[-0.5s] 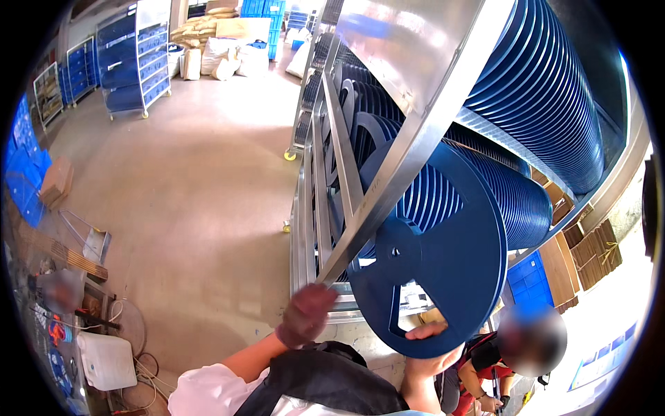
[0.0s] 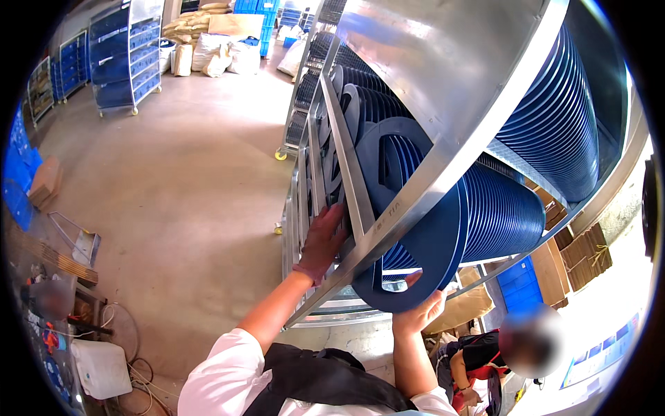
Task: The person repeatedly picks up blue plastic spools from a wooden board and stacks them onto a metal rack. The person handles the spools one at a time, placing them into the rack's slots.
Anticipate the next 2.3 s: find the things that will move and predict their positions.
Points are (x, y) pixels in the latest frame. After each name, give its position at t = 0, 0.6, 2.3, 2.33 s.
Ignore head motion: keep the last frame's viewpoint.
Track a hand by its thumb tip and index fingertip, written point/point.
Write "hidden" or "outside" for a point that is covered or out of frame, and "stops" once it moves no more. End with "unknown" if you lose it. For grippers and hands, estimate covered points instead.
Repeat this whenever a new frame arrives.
blue plastic spool: (403, 220) (409, 211) (369, 200) (368, 200)
left hand: (345, 233)/(342, 206) (350, 188)/(346, 180) (332, 226)/(326, 209) (330, 224)/(323, 206)
right hand: (440, 289)/(420, 282) (466, 268)/(440, 258) (392, 244)/(399, 224) (393, 246)/(402, 225)

